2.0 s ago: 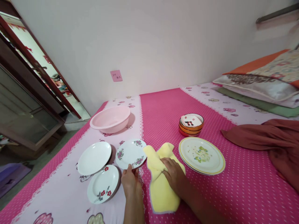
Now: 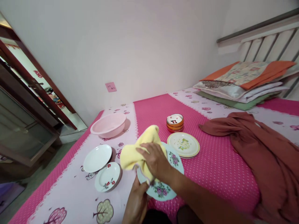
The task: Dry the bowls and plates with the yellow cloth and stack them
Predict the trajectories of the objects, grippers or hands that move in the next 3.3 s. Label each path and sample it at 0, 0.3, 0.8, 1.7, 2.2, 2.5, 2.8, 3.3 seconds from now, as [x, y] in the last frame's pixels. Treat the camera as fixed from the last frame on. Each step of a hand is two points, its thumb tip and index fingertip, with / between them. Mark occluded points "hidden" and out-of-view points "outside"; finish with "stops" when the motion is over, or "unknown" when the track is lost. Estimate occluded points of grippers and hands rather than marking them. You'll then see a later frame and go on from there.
yellow cloth: [142, 152] [153, 154] [147, 166] [161, 180] [155, 177] [159, 182] [175, 189] [159, 181]
scalloped plate with purple flowers: [139, 159] [143, 163] [152, 169] [152, 192] [142, 167] [143, 165] [151, 190] [142, 166]
right hand: [144, 157]/[137, 148] [160, 157]/[154, 146] [147, 164]/[140, 153] [152, 166]/[147, 161] [159, 161]/[154, 159] [161, 169]/[156, 166] [166, 171]/[160, 168] [159, 168]/[153, 167]

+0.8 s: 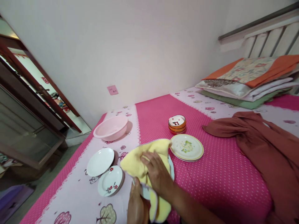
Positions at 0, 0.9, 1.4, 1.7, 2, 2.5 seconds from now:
yellow cloth: [149, 171] [162, 186] [156, 183] [160, 188] [176, 196] [160, 187]
scalloped plate with purple flowers: [153, 174] [153, 200] [143, 172] [145, 171] [152, 199] [143, 172]
left hand: [138, 176]/[140, 169] [144, 176]/[145, 172] [129, 174]/[126, 172] [130, 175]/[129, 169] [140, 170]/[143, 171] [125, 167]/[127, 163]
right hand: [149, 169]/[141, 158] [154, 172]/[149, 166] [161, 167]/[156, 164] [163, 174]/[158, 170] [168, 177]/[161, 173] [160, 174]/[155, 171]

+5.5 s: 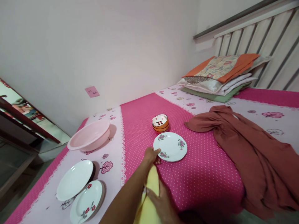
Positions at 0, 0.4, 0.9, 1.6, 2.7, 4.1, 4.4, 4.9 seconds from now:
yellow cloth: [149, 198] [149, 167] [146, 175] [146, 176] [146, 176] [145, 174] stops
plain white plate: [75, 180] [75, 180] [75, 180] [75, 180] [76, 179] [114, 173] stops
left hand: [159, 147]/[158, 148] [138, 163]/[139, 170] [105, 223]/[112, 221] [63, 203]/[62, 211] [75, 182]/[74, 184] [112, 168]/[116, 161] [115, 167]/[117, 163] [109, 163]/[108, 163]
right hand: [148, 182]/[149, 170] [156, 172]/[149, 159] [150, 179]/[145, 167] stops

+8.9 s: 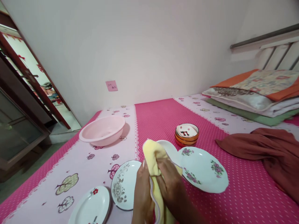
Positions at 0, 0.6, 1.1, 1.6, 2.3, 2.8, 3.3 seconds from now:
yellow cloth: [157, 174] [167, 161] [168, 188] [160, 179] [169, 188] [153, 180] [169, 184]
plain white plate: hidden [163, 186] [156, 197] [143, 164] [148, 191] [137, 159] [143, 178]
right hand: [159, 170]/[154, 171] [176, 162]/[174, 146] [164, 175]/[166, 172] [162, 157]/[159, 154] [164, 170]/[159, 166] [154, 165]/[148, 162] [162, 166]/[157, 164]

